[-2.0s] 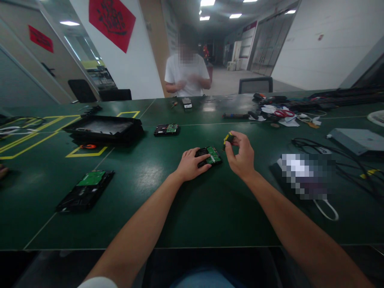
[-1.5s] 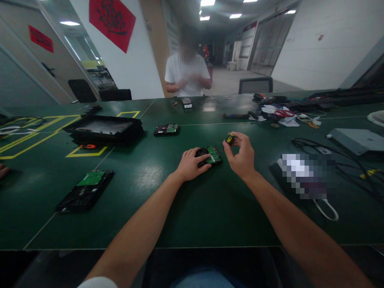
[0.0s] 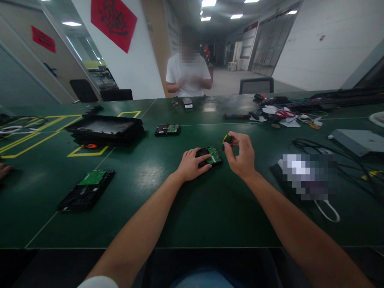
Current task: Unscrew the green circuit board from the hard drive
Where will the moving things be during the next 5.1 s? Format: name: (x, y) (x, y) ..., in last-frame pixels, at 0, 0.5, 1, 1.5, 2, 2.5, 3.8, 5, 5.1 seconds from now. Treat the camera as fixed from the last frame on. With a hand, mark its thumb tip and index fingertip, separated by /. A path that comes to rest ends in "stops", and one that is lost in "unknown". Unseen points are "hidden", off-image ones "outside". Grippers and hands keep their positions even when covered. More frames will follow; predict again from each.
right hand: (227, 144)/(230, 133) (227, 145)/(229, 133) (227, 144)/(229, 132) (227, 144)/(229, 132) (226, 145)/(229, 131) (226, 145)/(231, 132) (226, 145)/(229, 131) (237, 132)/(228, 133) (236, 132)/(227, 132)

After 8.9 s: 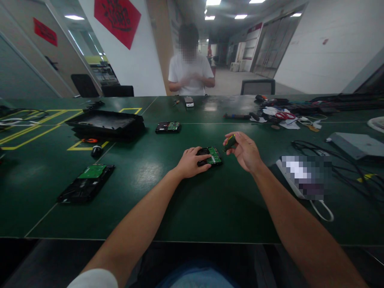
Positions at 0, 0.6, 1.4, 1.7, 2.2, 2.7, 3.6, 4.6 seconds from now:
black and yellow screwdriver: (229, 144) (230, 144) (225, 145) (225, 145) (224, 144) (222, 145) (225, 146) (227, 145)
right hand: (237, 133)/(228, 136) (236, 133)/(228, 137) (231, 136)/(225, 139) (231, 135)/(222, 138) (230, 132)/(221, 137) (225, 134)/(221, 138) (224, 136)/(220, 143) (231, 134)/(223, 139)

